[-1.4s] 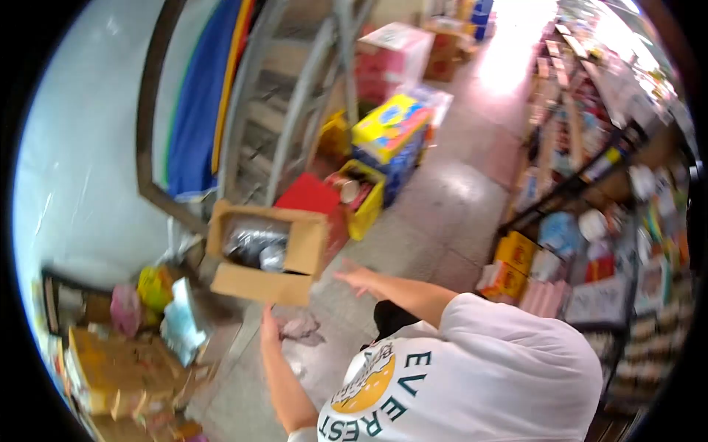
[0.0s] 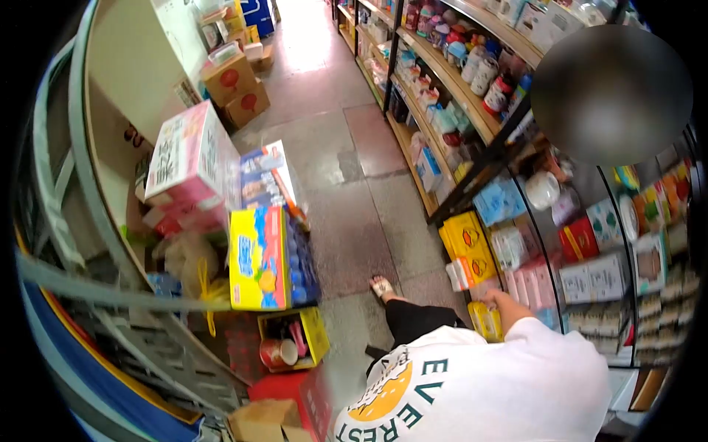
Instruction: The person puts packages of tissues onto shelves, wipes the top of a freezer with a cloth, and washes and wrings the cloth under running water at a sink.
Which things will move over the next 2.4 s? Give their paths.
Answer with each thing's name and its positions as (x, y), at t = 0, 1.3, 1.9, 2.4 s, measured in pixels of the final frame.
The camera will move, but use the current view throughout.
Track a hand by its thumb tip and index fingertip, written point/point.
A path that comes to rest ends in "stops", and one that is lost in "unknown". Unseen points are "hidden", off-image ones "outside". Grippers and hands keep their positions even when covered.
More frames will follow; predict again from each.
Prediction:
pinkish-grey cloth: hidden (281, 90) (264, 53) (256, 35)
left hand: (339, 389)/(332, 394) (281, 78)/(273, 88) (269, 92)/(265, 101) (256, 31)/(252, 37)
right hand: (480, 301)/(483, 299) (415, 122)/(415, 124) (338, 27)/(338, 29) (350, 40)/(352, 41)

